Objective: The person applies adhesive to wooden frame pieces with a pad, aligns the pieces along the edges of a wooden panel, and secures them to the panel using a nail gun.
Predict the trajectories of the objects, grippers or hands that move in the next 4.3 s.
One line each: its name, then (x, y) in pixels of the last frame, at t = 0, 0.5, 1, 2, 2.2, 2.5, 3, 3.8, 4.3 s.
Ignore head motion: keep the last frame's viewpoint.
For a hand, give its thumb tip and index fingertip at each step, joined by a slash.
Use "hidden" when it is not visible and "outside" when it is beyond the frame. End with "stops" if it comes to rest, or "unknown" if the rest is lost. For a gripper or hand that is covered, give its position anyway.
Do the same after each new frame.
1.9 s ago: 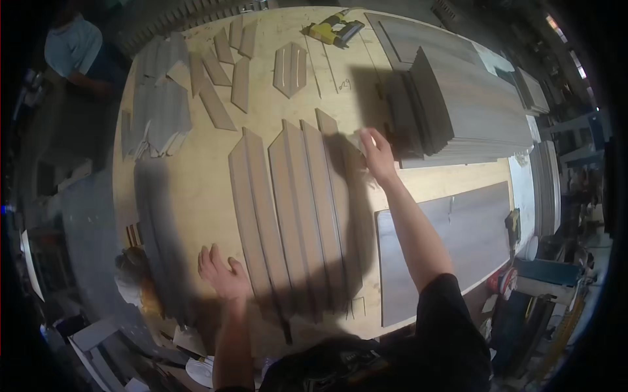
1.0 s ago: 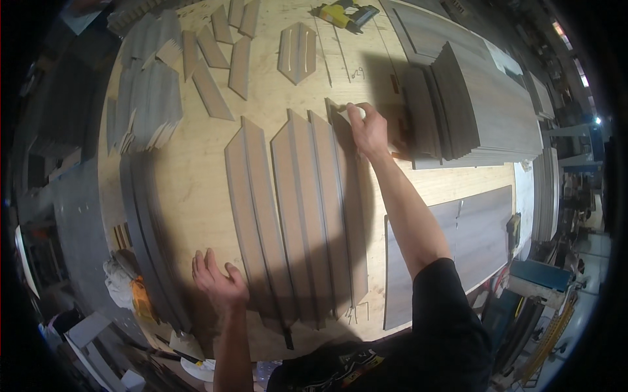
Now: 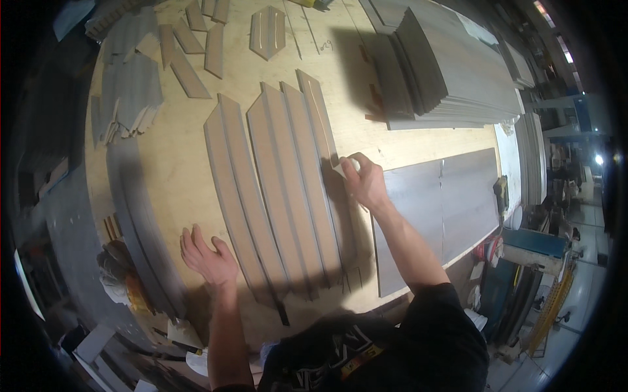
white glue bag: (348, 167) (357, 232) (358, 258) (311, 90) (310, 87) (311, 94) (322, 140) (342, 237) (343, 262)
right hand: (344, 160)/(349, 161) (354, 227)/(358, 226) (356, 256)/(359, 252) (300, 85)/(309, 91) (303, 78)/(313, 82) (304, 87)/(315, 94) (315, 132)/(325, 136) (336, 234)/(342, 233) (337, 261)/(343, 256)

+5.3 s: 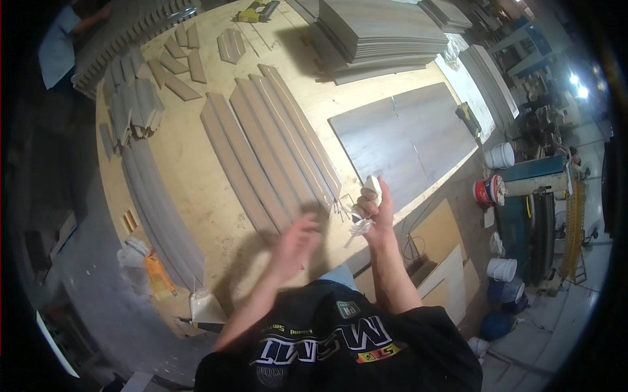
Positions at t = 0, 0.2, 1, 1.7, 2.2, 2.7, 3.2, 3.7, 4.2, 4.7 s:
white glue bag: (370, 196) (351, 203) (291, 133) (260, 81) (270, 99) (292, 141) (321, 198) (328, 200) (258, 97) (252, 95)
left hand: (317, 240)/(311, 219) (348, 239)/(343, 230) (213, 175)/(197, 162) (220, 177)/(203, 162) (219, 177)/(203, 162) (216, 174)/(201, 160) (215, 173)/(200, 158) (215, 172)/(201, 157) (219, 177)/(212, 162) (221, 177)/(213, 162)
right hand: (380, 177)/(376, 196) (364, 183)/(352, 199) (295, 118)/(286, 127) (254, 75)/(264, 78) (262, 94)/(274, 95) (285, 133)/(293, 138) (315, 193)/(319, 196) (322, 193)/(326, 194) (251, 91)/(258, 96) (245, 90)/(255, 95)

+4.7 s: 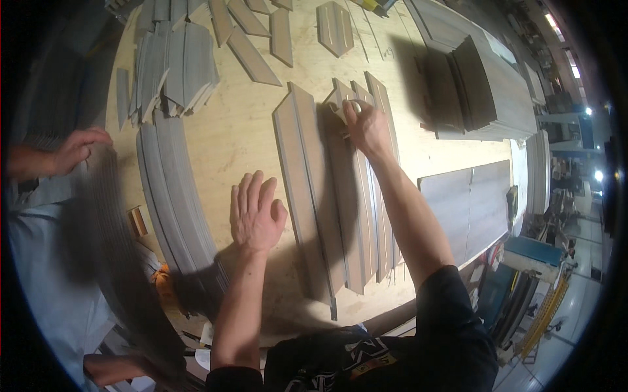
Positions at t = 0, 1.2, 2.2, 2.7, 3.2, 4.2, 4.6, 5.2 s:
white glue bag: (347, 110) (365, 275) (340, 150) (316, 93) (327, 140) (348, 281) (362, 271) (308, 122)
right hand: (344, 102)/(349, 109) (364, 270)/(365, 266) (338, 141)/(334, 142) (313, 84)/(317, 88) (325, 130)/(329, 130) (344, 278)/(346, 272) (361, 265)/(359, 256) (300, 116)/(304, 116)

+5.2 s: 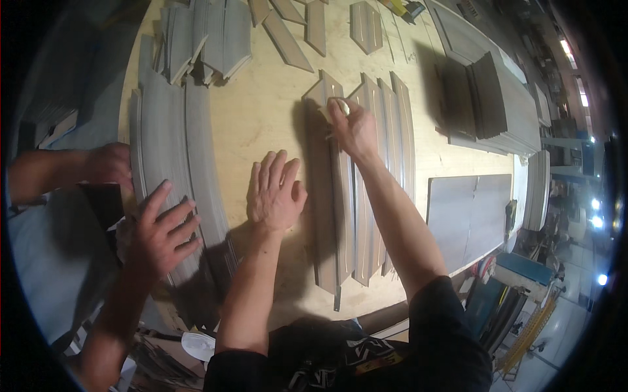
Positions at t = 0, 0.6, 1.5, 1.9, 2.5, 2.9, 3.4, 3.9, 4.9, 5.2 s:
white glue bag: (337, 109) (337, 121) (341, 265) (340, 289) (366, 294) (363, 305) (364, 284) (274, 302) hidden hidden
left hand: (298, 185)/(295, 161) (300, 184)/(296, 160) (295, 179)/(293, 156) (296, 180)/(294, 156) (293, 175)/(290, 152) (300, 186)/(287, 162) (348, 291)/(339, 269) (283, 307)/(272, 298) (305, 216)/(290, 199) (319, 203)/(306, 186)
right hand: (331, 102)/(332, 103) (333, 114)/(334, 113) (337, 261)/(338, 253) (335, 287)/(336, 277) (375, 285)/(367, 276) (374, 300)/(360, 295) (377, 294)/(369, 272) (333, 309)/(325, 293) (410, 210)/(414, 198) (402, 209)/(404, 203)

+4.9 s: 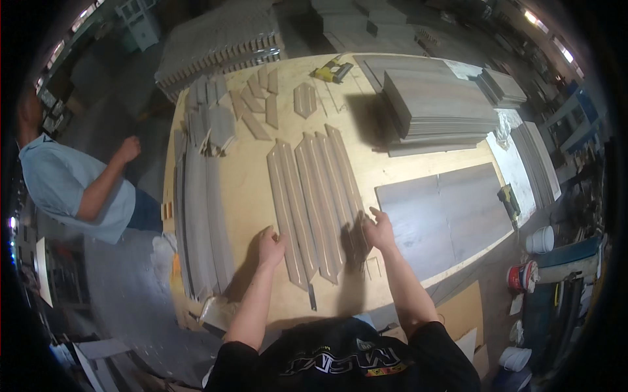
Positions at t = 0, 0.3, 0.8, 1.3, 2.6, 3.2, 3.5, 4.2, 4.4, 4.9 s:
bunch of long mitred wooden strips: (317, 204) (324, 201) (324, 175) (325, 148) (334, 142) stops
short mitred wooden piece: (255, 126) (255, 126) (255, 126) (255, 126) (268, 134) hidden hidden (305, 280) (322, 271) (262, 239)
short mitred wooden piece: (238, 106) (238, 106) (238, 106) (238, 106) (236, 101) (243, 158) (255, 202) (268, 242) stops
short mitred wooden piece: (253, 102) (253, 102) (253, 102) (253, 102) (246, 95) (258, 156) (270, 207) (281, 231) stops
short mitred wooden piece: (271, 111) (271, 111) (271, 111) (271, 111) (281, 110) (294, 179) (300, 215) (303, 225) (303, 225) (303, 216)
left hand: (283, 235)/(274, 227) (294, 227)/(287, 219) (295, 194)/(290, 190) (300, 163)/(294, 167) (267, 209)/(260, 198) (261, 202)/(248, 189) (275, 236)/(269, 221) (286, 276)/(276, 259) (290, 264)/(280, 248) (267, 260)/(262, 252)
right hand: (365, 217)/(371, 209) (359, 220)/(365, 217) (357, 188)/(364, 186) (356, 156)/(363, 154) (242, 117)/(249, 104) (258, 190)/(265, 170) (282, 248)/(281, 224) (317, 294)/(316, 280) (330, 287)/(333, 277) (303, 246)/(309, 230)

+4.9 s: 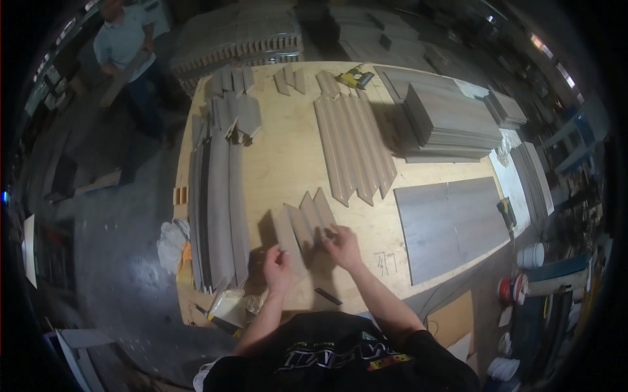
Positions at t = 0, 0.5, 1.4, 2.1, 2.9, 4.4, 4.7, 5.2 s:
white glue bag: hidden hidden (266, 306) (347, 244) (332, 195) (347, 232) (333, 209) (323, 198)
left hand: (288, 253)/(282, 245) (283, 242)/(278, 229) (281, 318)/(270, 309) (331, 277)/(328, 269) (316, 288)/(314, 289) stops
right hand: (325, 240)/(331, 226) (331, 237)/(331, 221) (269, 306)/(269, 297) (340, 241)/(336, 236) (329, 187)/(334, 189) (342, 227)/(347, 225) (328, 198)/(329, 201) (320, 189)/(326, 191)

